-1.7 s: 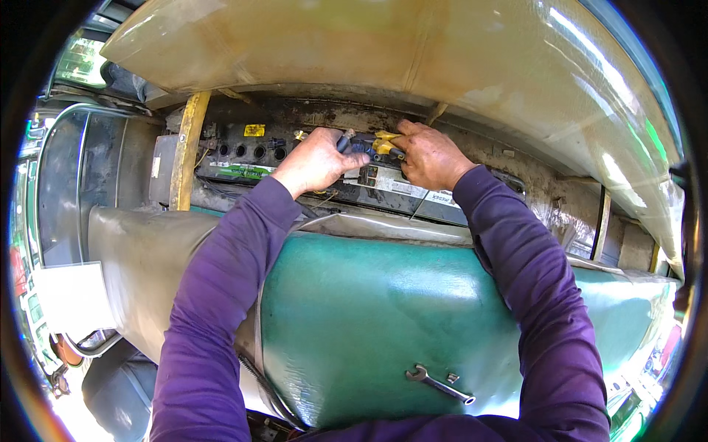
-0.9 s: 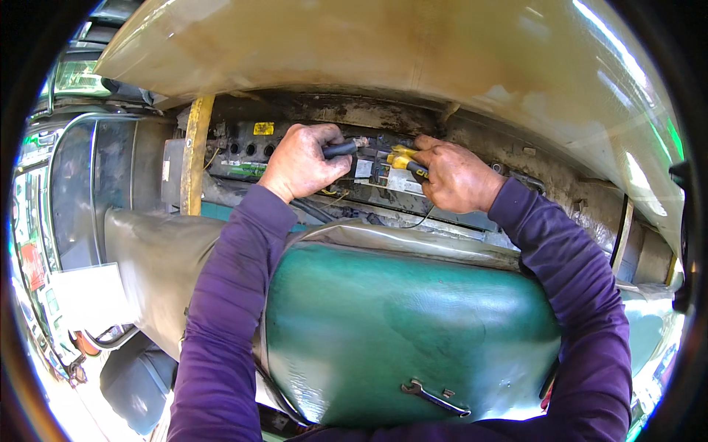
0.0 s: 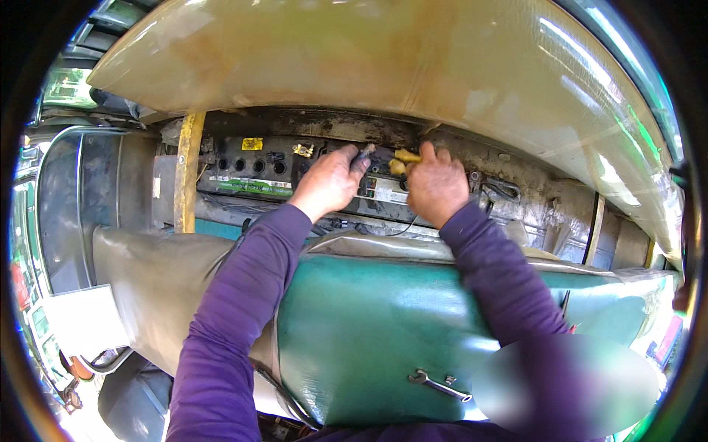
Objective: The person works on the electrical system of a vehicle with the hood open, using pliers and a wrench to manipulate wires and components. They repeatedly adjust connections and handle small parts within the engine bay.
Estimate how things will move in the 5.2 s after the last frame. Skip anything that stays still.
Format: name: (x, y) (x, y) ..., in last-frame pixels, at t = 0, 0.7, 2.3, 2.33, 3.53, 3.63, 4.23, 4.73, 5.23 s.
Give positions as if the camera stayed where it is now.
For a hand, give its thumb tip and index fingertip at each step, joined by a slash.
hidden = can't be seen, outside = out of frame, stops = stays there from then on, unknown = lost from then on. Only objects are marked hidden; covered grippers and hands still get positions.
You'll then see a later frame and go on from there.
yellow-handled cutting pliers: (402, 161) (400, 164) (393, 183) (393, 183) (389, 188) (388, 187) (386, 181) (386, 191) (388, 191)
black battery cable with bare metal end: (360, 159) (352, 161) (355, 168) (355, 168) (351, 171) (351, 167) (350, 159) (356, 177) (356, 176)
left hand: (366, 160)/(355, 161) (360, 150)/(369, 152) (384, 178)/(362, 172) (384, 179)/(362, 173) (374, 178)/(362, 172) (371, 173)/(361, 168) (363, 161)/(357, 157) (364, 182)/(354, 178) (372, 190)/(354, 178)
right hand: (419, 187)/(417, 176) (427, 192)/(426, 184) (404, 212)/(399, 203) (404, 213)/(399, 204) (399, 224)/(392, 224) (399, 221)/(391, 219) (404, 212)/(381, 201) (396, 220)/(387, 218) (399, 222)/(392, 221)

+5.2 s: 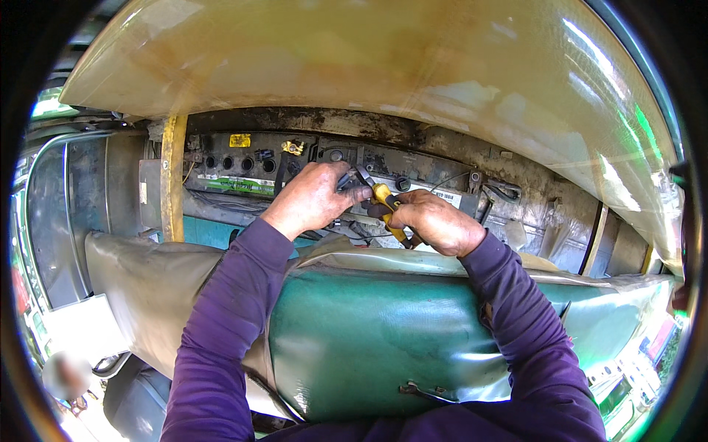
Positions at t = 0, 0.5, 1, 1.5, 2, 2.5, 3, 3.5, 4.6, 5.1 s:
yellow-handled cutting pliers: (383, 198) (381, 201) (381, 202) (375, 197) (374, 188) (413, 164) (377, 180) (370, 201) (374, 211) (372, 213)
black battery cable with bare metal end: (348, 180) (344, 179) (344, 179) (338, 171) (342, 166) (333, 164) (322, 185) (322, 218) (334, 222) (335, 223)
left hand: (365, 197)/(347, 181) (367, 196)/(349, 179) (368, 197)/(349, 180) (364, 179)/(347, 175) (361, 168)/(352, 169) (356, 172)/(349, 160) (344, 204)/(323, 191) (344, 236)/(325, 222) (342, 238)/(329, 225) (342, 240)/(323, 227)
right hand: (393, 231)/(387, 230) (391, 230)/(374, 229) (391, 231)/(376, 231) (387, 249)/(386, 245) (405, 225)/(370, 212) (425, 209)/(406, 181) (413, 204)/(387, 181) (407, 222)/(379, 193) (408, 229)/(385, 207) (411, 232)/(382, 208)

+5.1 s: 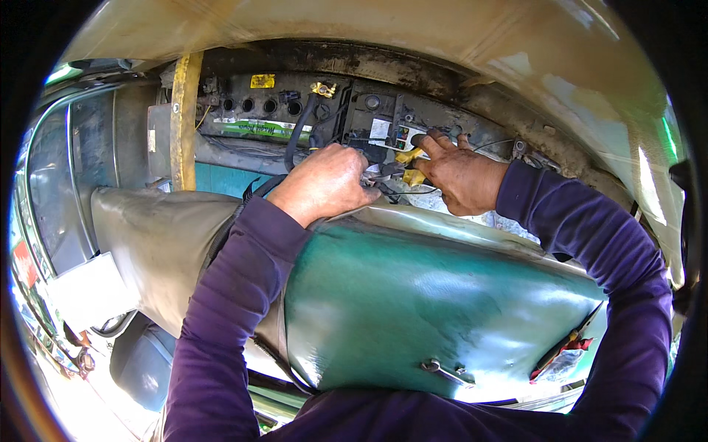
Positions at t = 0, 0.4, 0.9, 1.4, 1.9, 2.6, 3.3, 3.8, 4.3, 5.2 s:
yellow-handled cutting pliers: (408, 167) (405, 167) (406, 163) (413, 173) (418, 184) (422, 161) (417, 159) (420, 172) (430, 138) (412, 162)
black battery cable with bare metal end: (368, 173) (366, 168) (364, 163) (369, 167) (369, 173) (373, 156) (375, 155) (371, 166) (375, 149) (360, 124)
left hand: (375, 194)/(354, 177) (368, 183)/(354, 168) (367, 176)/(353, 162) (374, 182)/(365, 162) (382, 190)/(365, 175) (387, 172)/(369, 156) (378, 170)/(367, 154) (375, 174)/(364, 160) (388, 165)/(374, 147) (381, 137)/(378, 125)
right hand: (449, 194)/(420, 163) (447, 195)/(418, 166) (439, 188)/(424, 166) (443, 203)/(437, 188) (443, 217)/(445, 209) (443, 190)/(439, 163) (440, 180)/(429, 142) (439, 200)/(430, 167) (459, 161)/(444, 123) (421, 157)/(406, 186)

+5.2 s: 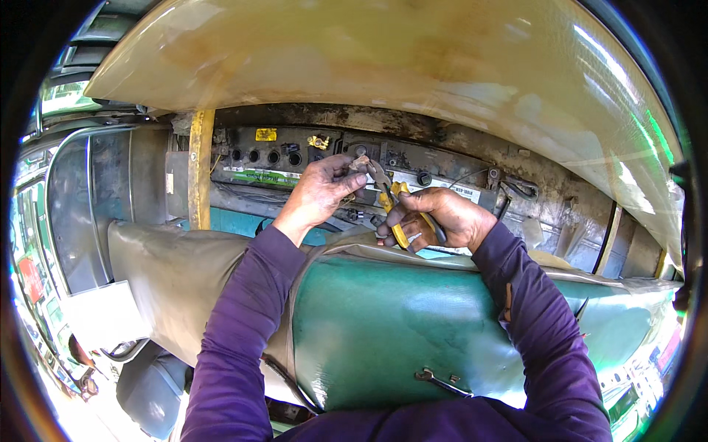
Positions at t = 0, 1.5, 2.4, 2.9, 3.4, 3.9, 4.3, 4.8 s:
yellow-handled cutting pliers: (393, 197) (431, 193) (418, 158) (393, 156) (397, 162) (386, 150) (382, 158) (386, 152)
yellow-handled needle-nose pliers: (562, 334) (562, 334) (562, 334) (565, 330) (569, 326) (572, 322) (551, 341) (523, 362)
black battery cable with bare metal end: (350, 168) (360, 160) (384, 166) (341, 177) (339, 178) (336, 179) (340, 179) (345, 178)
red-trimmed gray cloth: (553, 364) (553, 364) (553, 364) (553, 364) (553, 364) (553, 364) (556, 362) (510, 394)
left hand: (367, 178)/(365, 168) (377, 169)/(371, 155) (392, 190)/(377, 170) (399, 298)/(386, 270) (404, 385)/(398, 380) (539, 368)/(544, 352) (567, 330)/(563, 314) (513, 397)/(504, 374)
right hand: (400, 192)/(389, 217) (429, 201)/(436, 205) (443, 169)/(437, 155) (410, 162)/(405, 149) (412, 165)/(394, 151) (392, 164)/(396, 142) (404, 159)/(393, 145) (410, 157)/(405, 143)

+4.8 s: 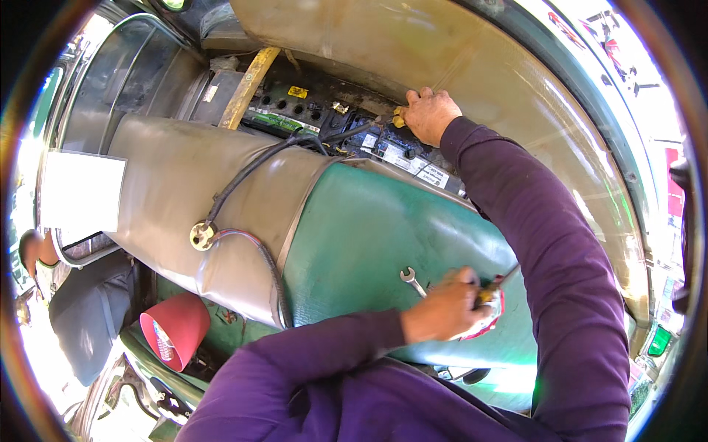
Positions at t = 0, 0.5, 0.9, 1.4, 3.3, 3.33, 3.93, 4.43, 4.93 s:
yellow-handled cutting pliers: (398, 116) (396, 112) (392, 115) (405, 116) (433, 141) (436, 143) (488, 260) (466, 286) (466, 286)
yellow-handled needle-nose pliers: (488, 294) (413, 188) (418, 154) (402, 158) (385, 163) (385, 160) (395, 298) (385, 311) (385, 311)
black battery cable with bare metal end: (363, 128) (358, 125) (353, 125) (361, 121) (367, 131) (367, 131) (367, 131) (379, 131) (384, 132)
red-trimmed gray cloth: (482, 317) (462, 302) stops
left hand: (488, 311)/(475, 297) (408, 180)/(422, 181) (400, 134)/(410, 134) (395, 138)/(403, 145) (382, 145)/(378, 161) (381, 143)/(378, 157) (391, 318)/(379, 301) (380, 130)/(367, 126) (387, 131)/(384, 139)
right hand: (414, 120)/(411, 115) (410, 116)/(407, 112) (409, 122)/(410, 112) (423, 124)/(418, 117) (433, 154)/(445, 149) (436, 157)/(447, 155) (480, 276)/(491, 263) (440, 167)/(445, 171) (395, 127)/(388, 131)

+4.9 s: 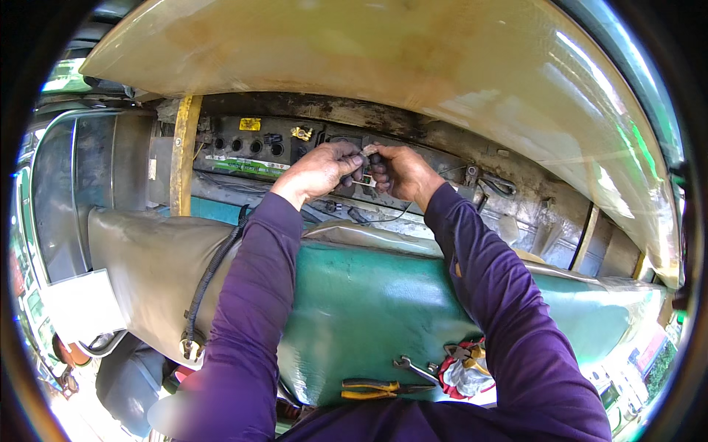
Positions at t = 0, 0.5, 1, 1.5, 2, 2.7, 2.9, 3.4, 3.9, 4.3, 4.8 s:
black battery cable with bare metal end: (361, 158) (364, 150) (368, 159) (369, 159) (371, 157) (372, 158) (374, 151) (367, 145) (371, 146) (379, 154) (384, 165)
left hand: (363, 160)/(362, 169) (364, 154)/(361, 168) (369, 162)/(362, 169) (372, 161)/(363, 171) (373, 156)/(366, 164) (374, 160)/(369, 165) (376, 156)/(370, 160) (374, 152)/(366, 157) (374, 149)/(364, 158) (377, 154)/(368, 158) (379, 160)/(367, 164)
right hand: (376, 143)/(367, 153) (380, 127)/(381, 134) (388, 144)/(387, 151) (390, 144)/(388, 151) (395, 158)/(396, 157) (400, 162)/(402, 154) (397, 157)/(398, 146) (395, 150)/(395, 140) (397, 152)/(399, 143) (398, 158)/(398, 150) (394, 169)/(397, 161)

